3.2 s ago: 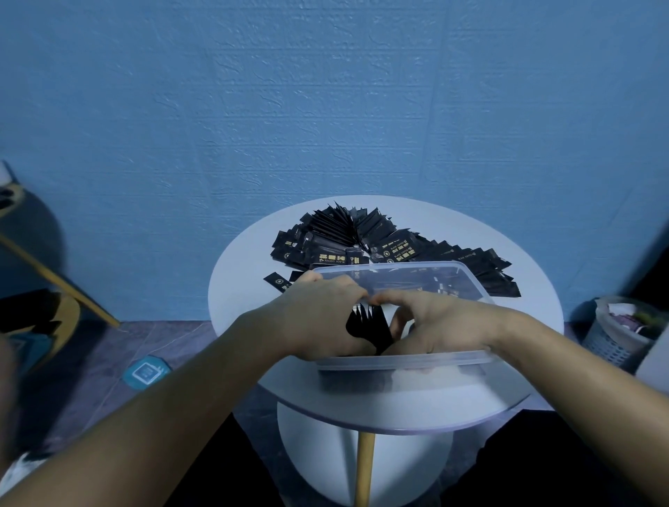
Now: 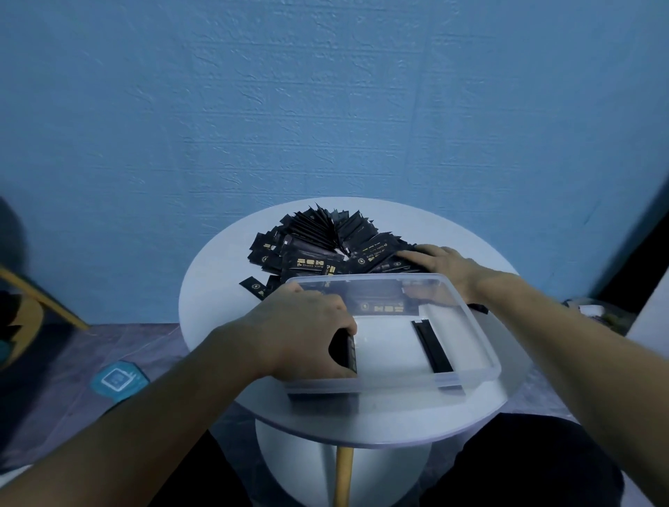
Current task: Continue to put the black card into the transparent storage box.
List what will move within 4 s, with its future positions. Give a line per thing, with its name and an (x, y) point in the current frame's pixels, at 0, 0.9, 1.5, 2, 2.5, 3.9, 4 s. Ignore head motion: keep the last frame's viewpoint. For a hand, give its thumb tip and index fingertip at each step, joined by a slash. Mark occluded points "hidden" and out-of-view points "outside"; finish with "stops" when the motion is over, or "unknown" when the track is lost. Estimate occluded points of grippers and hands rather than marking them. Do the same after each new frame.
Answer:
bunch of black cards with gold print: (420, 259) (416, 242) (382, 189) (366, 287) (399, 338) (390, 335) (387, 334)
right hand: (402, 291)/(398, 254) (413, 255)/(429, 253) (378, 214)/(394, 222) (366, 307)/(378, 294) (372, 318)/(381, 276) (375, 341)/(375, 323) (368, 326)/(370, 313)

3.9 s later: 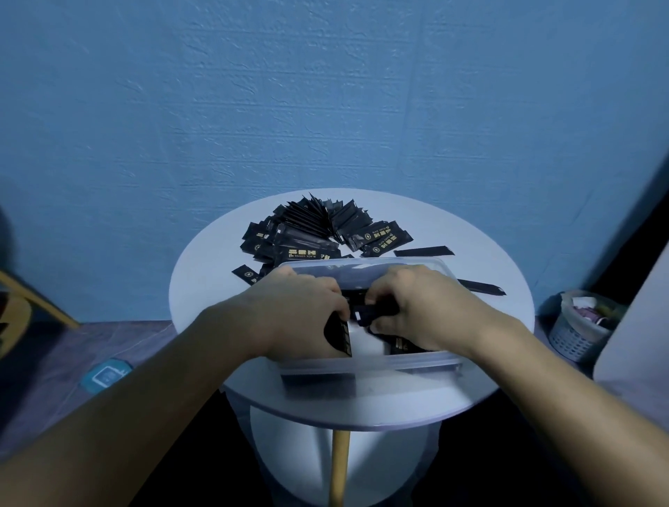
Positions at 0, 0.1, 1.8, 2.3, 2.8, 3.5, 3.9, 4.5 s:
bunch of black cards with gold print: (385, 319) (382, 317) (380, 325) (377, 317) (376, 321) (381, 333) (374, 319) (388, 328)
left hand: (348, 354)/(348, 325) (349, 354)/(349, 324) (363, 348)/(342, 324) (357, 346)/(343, 321) (359, 350)/(345, 321) (365, 347)/(352, 319) unknown
right hand: (369, 325)/(369, 308) (363, 309)/(364, 297) (368, 342)/(358, 347) (374, 331)/(371, 320) (375, 328)/(368, 321) (363, 325)/(380, 328) (367, 337)/(376, 351) (401, 329)/(370, 319)

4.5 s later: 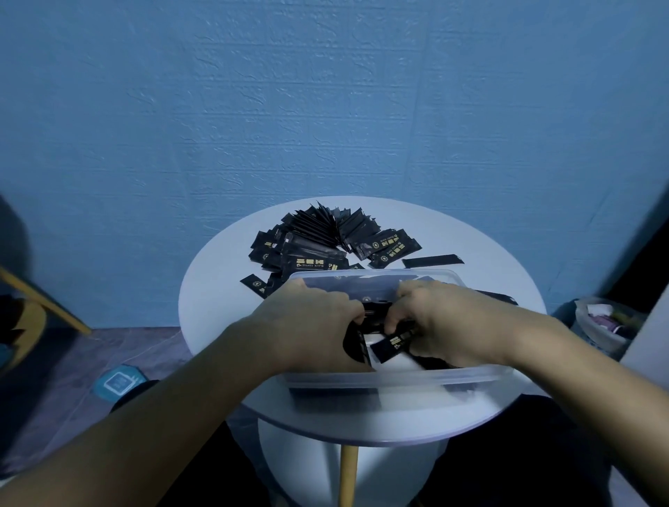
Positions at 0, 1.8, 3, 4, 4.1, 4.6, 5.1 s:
bunch of black cards with gold print: (397, 340) (406, 343) (405, 323) (387, 334) stops
right hand: (410, 341)/(379, 331) (403, 341)/(379, 360) (381, 291)/(390, 291) (385, 360)/(404, 345) (385, 354)/(398, 336) (378, 341)/(389, 347) (394, 367)/(380, 359)

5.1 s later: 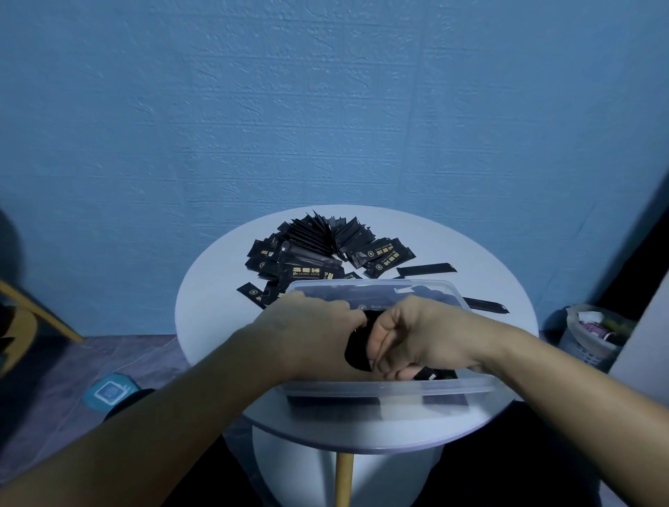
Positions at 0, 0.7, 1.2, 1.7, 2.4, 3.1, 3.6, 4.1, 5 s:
bunch of black cards with gold print: (382, 340) (390, 330) (383, 339) (385, 342) (392, 336) (400, 355) (396, 346) (431, 358) (406, 346)
left hand: (361, 365)/(357, 328) (369, 374)/(360, 333) (365, 374)/(355, 335) (376, 367)/(370, 335) (375, 374)/(370, 333) (376, 373)/(366, 334) (373, 363)/(371, 329) (386, 377)/(378, 331) (378, 375)/(372, 333)
right hand: (388, 374)/(374, 366) (398, 342)/(413, 342) (372, 355)/(393, 383) (382, 360)/(387, 371) (407, 332)/(409, 334) (396, 343)/(394, 332) (394, 368)/(383, 361) (441, 342)/(441, 339) (395, 351)/(401, 323)

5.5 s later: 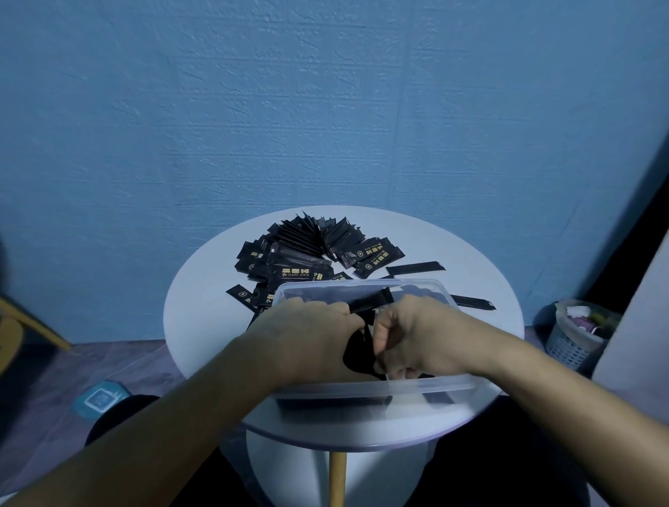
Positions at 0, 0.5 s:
right hand: (383, 367)/(382, 363) (401, 348)/(385, 360)

